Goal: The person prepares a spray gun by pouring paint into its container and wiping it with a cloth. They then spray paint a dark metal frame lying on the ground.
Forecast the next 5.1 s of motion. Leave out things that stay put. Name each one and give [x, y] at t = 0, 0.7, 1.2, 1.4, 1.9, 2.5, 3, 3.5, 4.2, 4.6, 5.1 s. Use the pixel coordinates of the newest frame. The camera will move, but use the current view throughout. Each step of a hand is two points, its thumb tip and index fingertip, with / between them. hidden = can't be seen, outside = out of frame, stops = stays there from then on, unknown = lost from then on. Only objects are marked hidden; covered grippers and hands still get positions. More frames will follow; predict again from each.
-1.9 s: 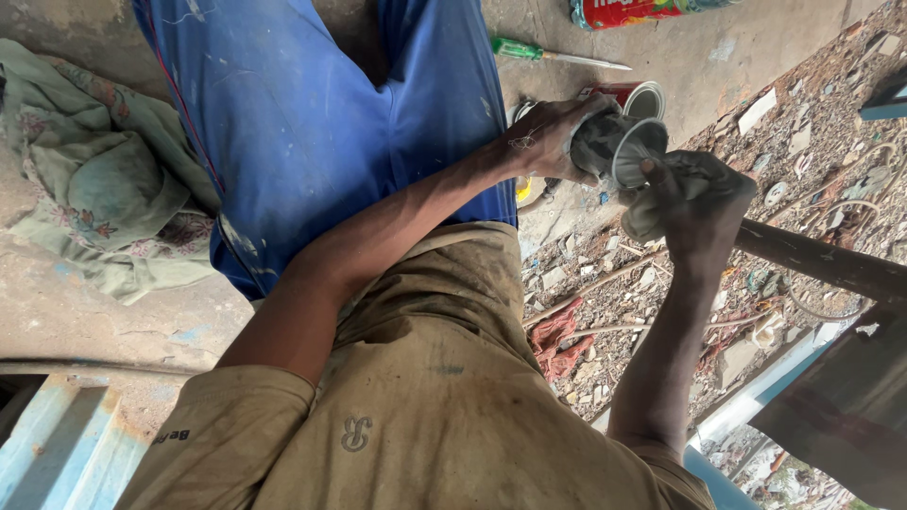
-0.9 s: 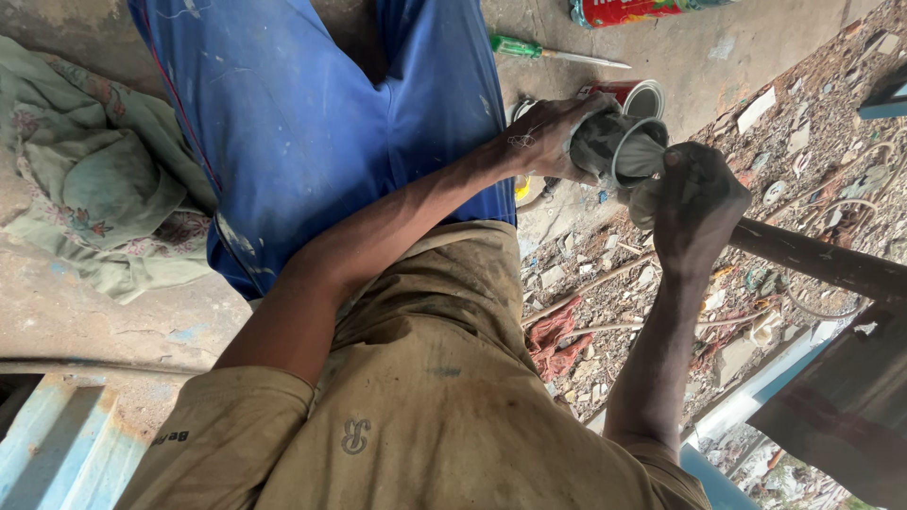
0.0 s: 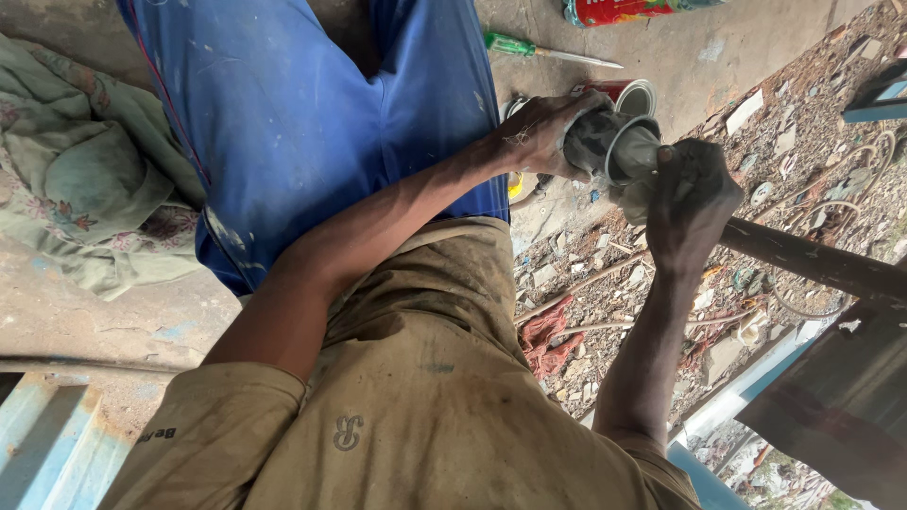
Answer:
paint-soaked grey straining cloth: [641, 173] [645, 180] [649, 178] [651, 179] [658, 183] [662, 177] [657, 182] [656, 179] [660, 183] [658, 183] [665, 180]
right hand: [672, 146]/[672, 153] [660, 157]/[669, 153] [682, 158]/[681, 157] [680, 153]/[681, 152] [660, 163]/[673, 163] [680, 146]/[679, 145] [660, 156]/[669, 157] [683, 148]/[674, 145] [669, 154]/[675, 163] [673, 156]/[664, 143] [662, 149]/[667, 150]

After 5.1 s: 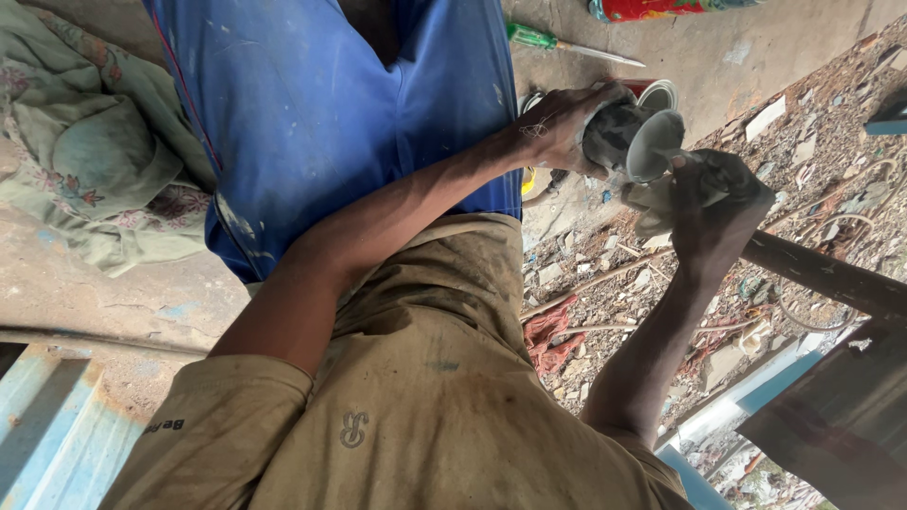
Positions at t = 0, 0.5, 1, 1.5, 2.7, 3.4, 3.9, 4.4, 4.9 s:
metal spray gun with paint cup: [624, 137] [623, 137] [618, 135] [580, 137] [506, 113] [506, 122] [514, 125] stops
paint-soaked grey straining cloth: [680, 186] [700, 179] [689, 179] [626, 256] [603, 282] [625, 141] [640, 135] [628, 141] [635, 148]
left hand: [603, 180]/[627, 94] [600, 180]/[625, 89] [599, 178]/[624, 89] [565, 180]/[587, 100] [505, 154]/[518, 74] [506, 160]/[514, 84] [514, 167]/[523, 87] [515, 169]/[530, 88] [519, 169]/[533, 87]
right hand: [680, 154]/[685, 155] [705, 154]/[707, 173] [680, 151]/[687, 168] [653, 228]/[640, 218] [579, 255]/[589, 255] [624, 157]/[638, 145] [615, 119]/[622, 113] [585, 164]/[588, 153] [634, 145]/[634, 121]

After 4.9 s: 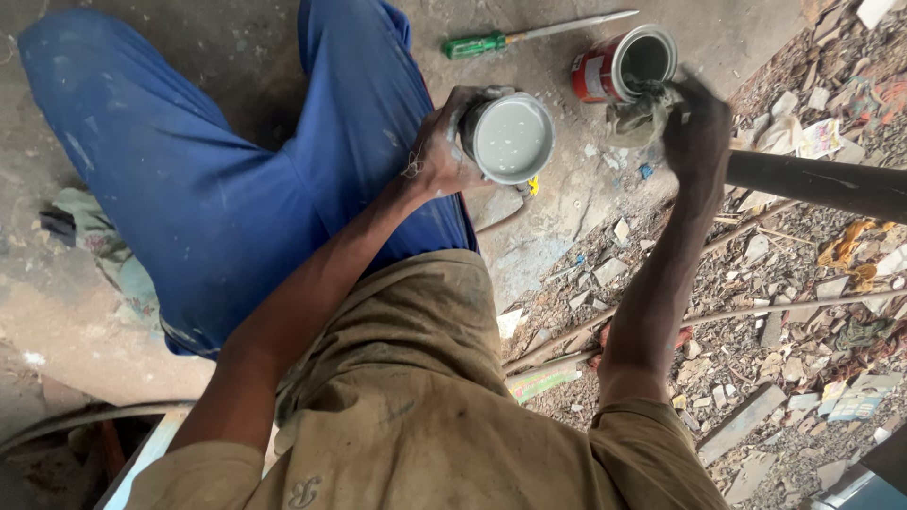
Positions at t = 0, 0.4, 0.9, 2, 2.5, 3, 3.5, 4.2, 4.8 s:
metal spray gun with paint cup: [497, 136] [494, 136] [510, 130] [539, 108] [498, 85] hidden hidden [357, 238] [393, 471]
round grey paint cup lid: [499, 208] [530, 159] [580, 81] [558, 108] [519, 82] hidden hidden [391, 243] [415, 503]
long grey air hose: [744, 310] [744, 310] [744, 310] [744, 310] [744, 310] hidden hidden [724, 403] outside
left hand: [514, 178]/[493, 95] [513, 181]/[491, 94] [524, 171]/[503, 88] [552, 150]/[537, 53] [523, 94]/[513, 19] unknown
right hand: [674, 100]/[665, 72] [506, 134]/[501, 84] [606, 84]/[591, 38] [596, 151]/[581, 57] [540, 157]/[568, 102] [628, 239]/[639, 235] [780, 292]/[806, 298] outside/[578, 424] outside

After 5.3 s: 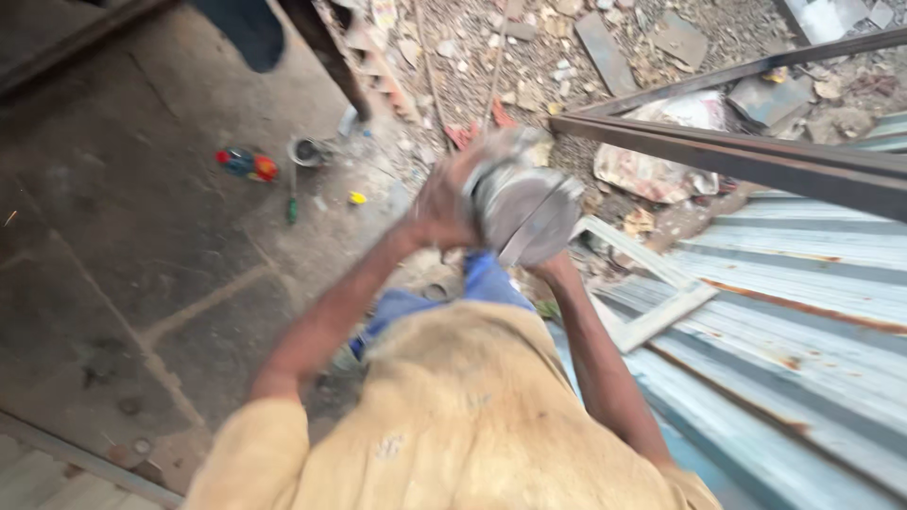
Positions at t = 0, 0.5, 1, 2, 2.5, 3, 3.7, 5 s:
metal spray gun with paint cup: [507, 201] outside outside outside outside outside outside outside
round grey paint cup lid: [531, 217] outside hidden hidden outside outside outside outside
long grey air hose: [496, 71] [592, 85] outside outside outside outside hidden outside
right hand: [498, 233]/[508, 201] outside outside outside outside outside outside outside

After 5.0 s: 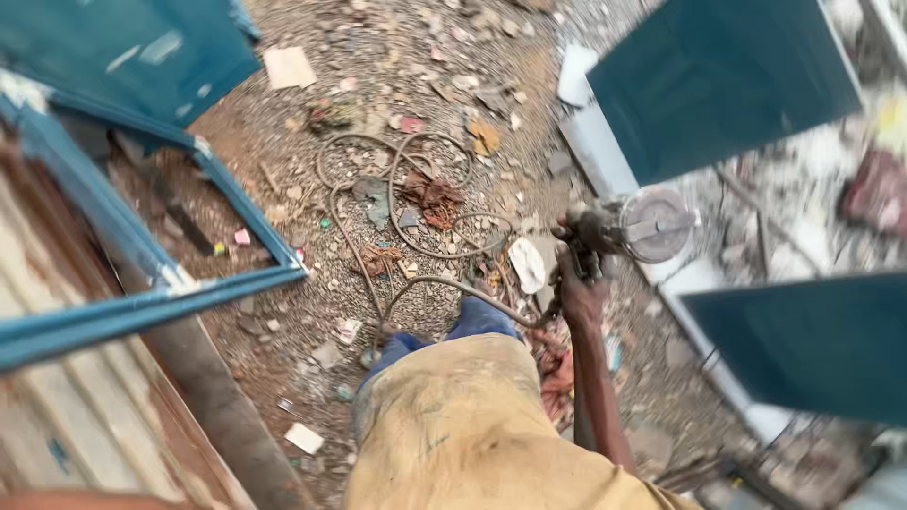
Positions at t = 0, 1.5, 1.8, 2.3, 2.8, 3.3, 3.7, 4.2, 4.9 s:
metal spray gun with paint cup: [621, 231] [847, 483] [774, 479] [875, 462] [860, 407] outside [885, 471] [881, 466] [835, 417]
round grey paint cup lid: [658, 225] outside outside outside [894, 431] outside outside outside [857, 438]
long grey air hose: [453, 283] [657, 272] [671, 313] [786, 365] [780, 354] [819, 437] [809, 423] [799, 430] [798, 431]
left hand: [81, 268]/outside [600, 219]/[589, 205] [640, 247]/[612, 235] [781, 348]/[747, 344] [848, 349]/[828, 363] [844, 438]/[851, 446] [842, 445]/[847, 431] [848, 438]/[859, 426] [824, 438]/[835, 428]
right hand: [563, 257]/[572, 243] [796, 408]/[805, 417] [741, 427]/[749, 444] [843, 425]/[858, 436] [811, 384]/[818, 391] outside [854, 438]/[844, 450] [846, 434]/[847, 452] [835, 400]/[841, 416]

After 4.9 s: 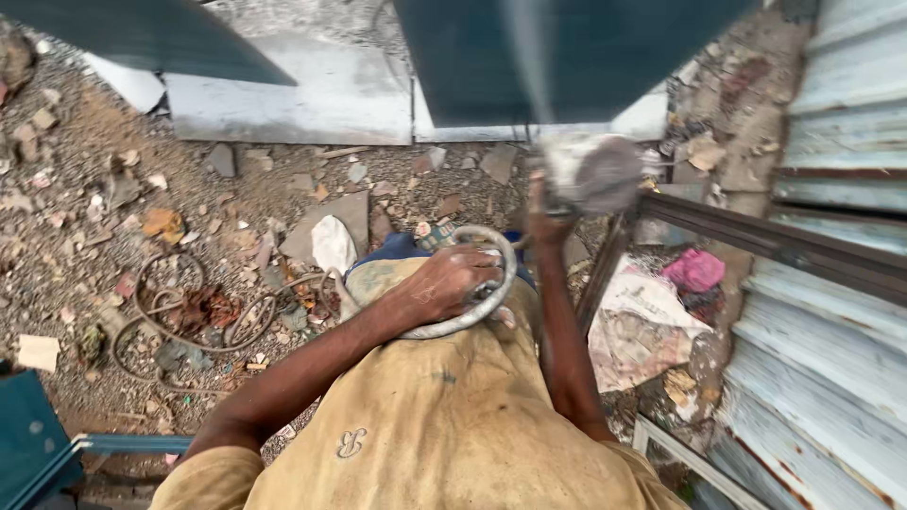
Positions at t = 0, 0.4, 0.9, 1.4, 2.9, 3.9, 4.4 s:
metal spray gun with paint cup: [575, 174] [692, 174] [587, 165] [732, 187] [543, 164] [635, 166] [574, 185]
round grey paint cup lid: [611, 173] [744, 175] [619, 164] [784, 191] [562, 156] [663, 161] [587, 180]
long grey air hose: [503, 283] [513, 275] [507, 281] [521, 270] [494, 286] [497, 278] [518, 294]
left hand: [488, 307]/[497, 279] [495, 304]/[501, 271] [502, 308]/[501, 278] [514, 309]/[510, 272] [494, 288]/[496, 275] [488, 283]/[495, 271] [528, 309]/[517, 286]
right hand: [558, 162]/[586, 161] [637, 170]/[664, 171] [558, 162]/[612, 155] [682, 182]/[703, 180] [524, 158]/[550, 147] [595, 155]/[628, 147] [541, 192]/[566, 189]

